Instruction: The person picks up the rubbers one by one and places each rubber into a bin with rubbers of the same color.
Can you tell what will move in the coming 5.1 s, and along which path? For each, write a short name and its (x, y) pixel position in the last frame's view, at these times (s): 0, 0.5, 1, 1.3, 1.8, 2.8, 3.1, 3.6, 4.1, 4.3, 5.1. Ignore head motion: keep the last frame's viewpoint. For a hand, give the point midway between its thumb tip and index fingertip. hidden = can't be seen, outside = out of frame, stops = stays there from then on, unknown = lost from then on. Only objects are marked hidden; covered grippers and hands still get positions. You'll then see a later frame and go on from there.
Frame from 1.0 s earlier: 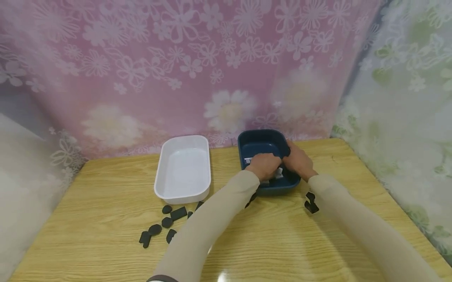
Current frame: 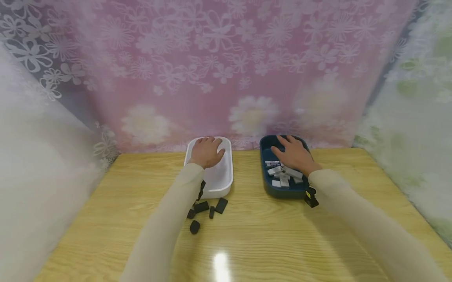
black rectangular eraser: (221, 205) (221, 205) (221, 205) (221, 205) (221, 205) (221, 208) (225, 209) (216, 175) (209, 182) stops
left hand: (228, 145) (196, 149) (193, 160) stops
right hand: (278, 142) (242, 146) (235, 149) (237, 153) (225, 186) (226, 205) (228, 207) (219, 178) (214, 183) stops

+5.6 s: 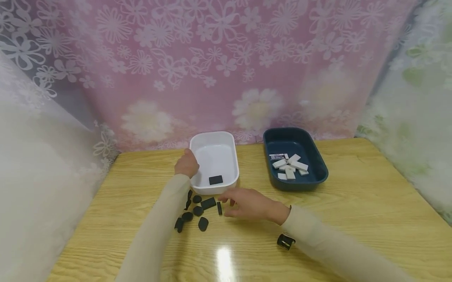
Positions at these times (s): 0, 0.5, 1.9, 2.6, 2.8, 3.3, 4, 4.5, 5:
black rounded eraser: (220, 208) (219, 207) (220, 165) (223, 171) stops
black rectangular eraser: (208, 204) (208, 204) (208, 204) (208, 204) (208, 204) (206, 205) (208, 209) (216, 185) (210, 171)
right hand: (226, 206) (222, 207) (224, 166) (225, 164) (221, 174) (213, 209) (213, 207) (219, 188) (213, 171)

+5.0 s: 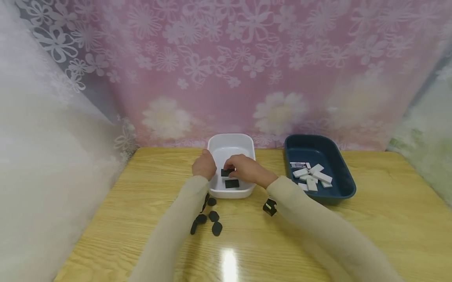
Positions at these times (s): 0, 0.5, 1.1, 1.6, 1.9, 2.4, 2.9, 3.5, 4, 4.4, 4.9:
black L-shaped eraser: (194, 227) (194, 227) (194, 227) (194, 227) (194, 227) (194, 227) (194, 227) (192, 228) (190, 226) (202, 174) (224, 162)
left hand: (214, 160) (214, 160) (214, 161) (214, 160) (214, 161) (209, 154) (201, 208) (200, 229) (198, 226) (210, 177) (229, 161)
right hand: (231, 174) (232, 176) (241, 154) (255, 147) (256, 152) stops

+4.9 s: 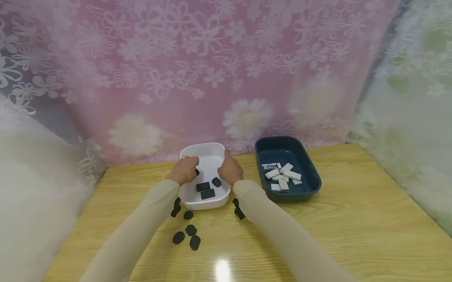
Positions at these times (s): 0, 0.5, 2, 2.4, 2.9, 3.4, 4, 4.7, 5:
black oval eraser: (179, 237) (179, 237) (177, 236) (176, 235) (186, 188) (195, 194) (194, 198) stops
left hand: (201, 170) (203, 175) (187, 236) (185, 233) (194, 192) (200, 196) (203, 186) (186, 215) (193, 217)

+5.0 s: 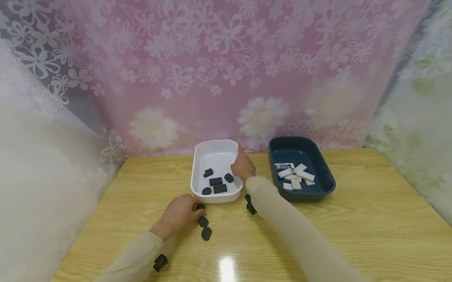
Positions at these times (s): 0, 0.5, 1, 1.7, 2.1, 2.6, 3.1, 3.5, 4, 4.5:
small round black eraser: (201, 207) (201, 205) (185, 202) (206, 178) (211, 182) (209, 181) stops
black hexagonal eraser: (203, 222) (203, 222) (203, 222) (203, 222) (203, 222) (203, 222) (203, 222) (204, 222) (204, 221) (204, 199)
left hand: (206, 210) (208, 209) (191, 203) (210, 179) (213, 178) (218, 174) (206, 209) (209, 222) (210, 223) (212, 202)

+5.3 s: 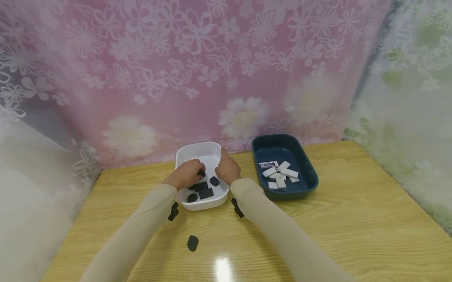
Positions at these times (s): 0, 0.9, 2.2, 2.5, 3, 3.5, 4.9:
black rounded diamond eraser: (193, 243) (193, 243) (193, 241) (194, 241) (197, 203) (215, 182) hidden
left hand: (208, 175) (210, 178) (201, 241) (201, 241) (206, 204) (222, 185) unknown

